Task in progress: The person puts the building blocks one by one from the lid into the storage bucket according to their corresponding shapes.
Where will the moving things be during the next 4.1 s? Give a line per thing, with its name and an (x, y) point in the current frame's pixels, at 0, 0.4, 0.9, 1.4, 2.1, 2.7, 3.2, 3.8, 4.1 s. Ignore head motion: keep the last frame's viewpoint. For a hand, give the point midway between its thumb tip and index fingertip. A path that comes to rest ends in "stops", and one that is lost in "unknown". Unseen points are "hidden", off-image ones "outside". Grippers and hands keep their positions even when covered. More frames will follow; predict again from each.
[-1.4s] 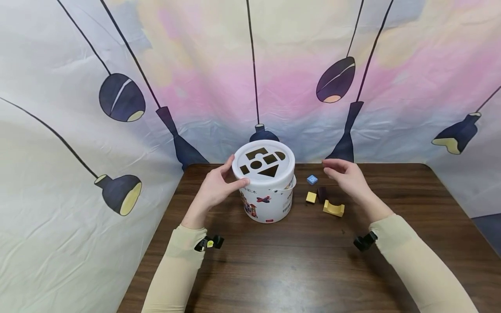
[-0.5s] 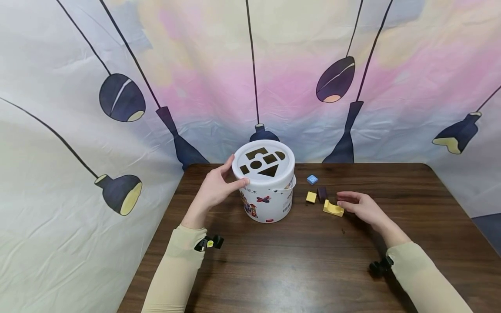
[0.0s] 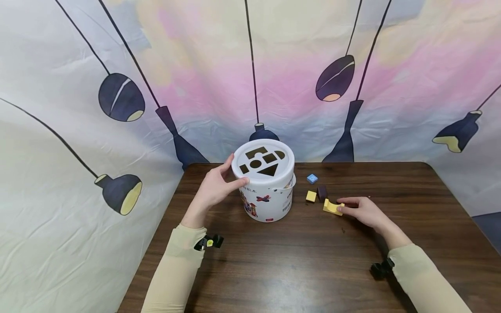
yellow arch block: (333, 208) (332, 208) (334, 210) (334, 212) (331, 205) (319, 175) (303, 154) (278, 144) (269, 144)
right hand: (331, 205) (330, 209) (330, 212) (332, 213) (330, 205) (318, 176) (302, 154) (277, 143) (268, 142)

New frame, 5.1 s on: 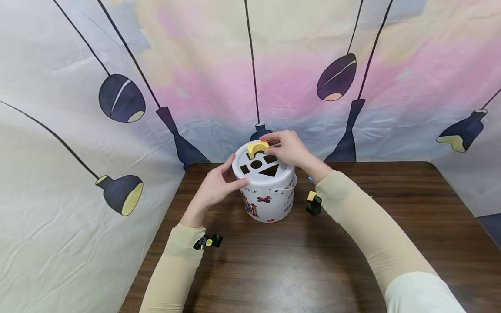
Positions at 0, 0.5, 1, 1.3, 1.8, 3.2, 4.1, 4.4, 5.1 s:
right hand: (255, 145) (253, 147) (254, 146) (254, 146) (253, 147) (303, 152) (313, 180) (315, 182) (317, 190)

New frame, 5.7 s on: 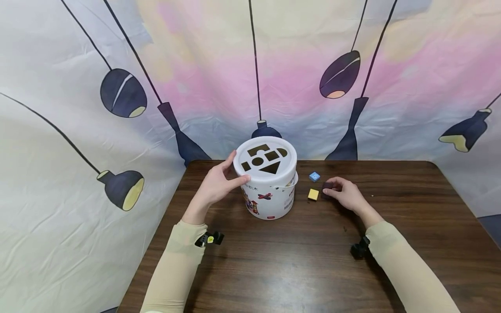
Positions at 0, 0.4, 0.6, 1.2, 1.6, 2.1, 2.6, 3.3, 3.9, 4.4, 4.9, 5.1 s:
dark purple triangular block: (329, 187) (331, 185) (331, 185) (328, 180) (322, 174) (318, 168) (304, 159) (281, 155) (271, 162) (270, 166) stops
right hand: (319, 187) (321, 186) (320, 184) (318, 178) (314, 174) (313, 166) (301, 156) (281, 153) (271, 158) (269, 162) stops

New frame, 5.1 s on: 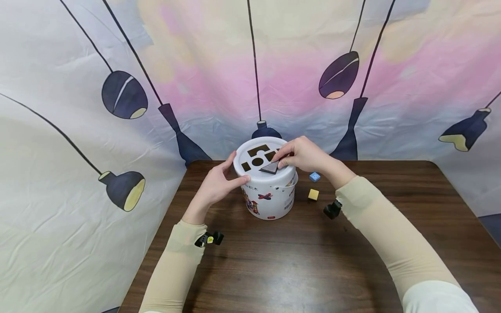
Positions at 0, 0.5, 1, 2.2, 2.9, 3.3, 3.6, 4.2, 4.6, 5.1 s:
right hand: (268, 164) (269, 162) (271, 159) (295, 151) (309, 183) (309, 188) (309, 191) (308, 193) stops

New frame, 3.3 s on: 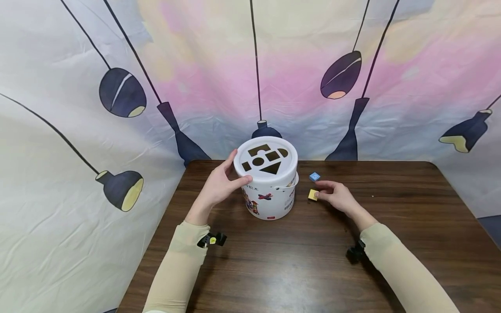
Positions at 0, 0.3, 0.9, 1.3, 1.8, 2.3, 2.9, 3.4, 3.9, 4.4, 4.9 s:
small yellow half-round block: (313, 195) (313, 195) (313, 194) (313, 195) (313, 196) (313, 197) (317, 194) (318, 178) (315, 166) (309, 152) (299, 146)
right hand: (309, 189) (309, 191) (309, 193) (309, 195) (308, 196) (308, 197) (311, 193) (313, 178) (311, 164) (305, 149) (295, 143)

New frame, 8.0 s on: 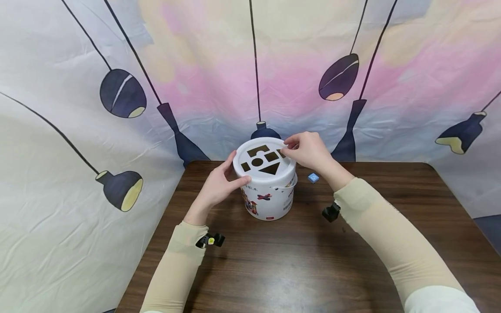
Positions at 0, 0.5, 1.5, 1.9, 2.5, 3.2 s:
right hand: (277, 146) (278, 146) (306, 146) (308, 171) (308, 176) (309, 177)

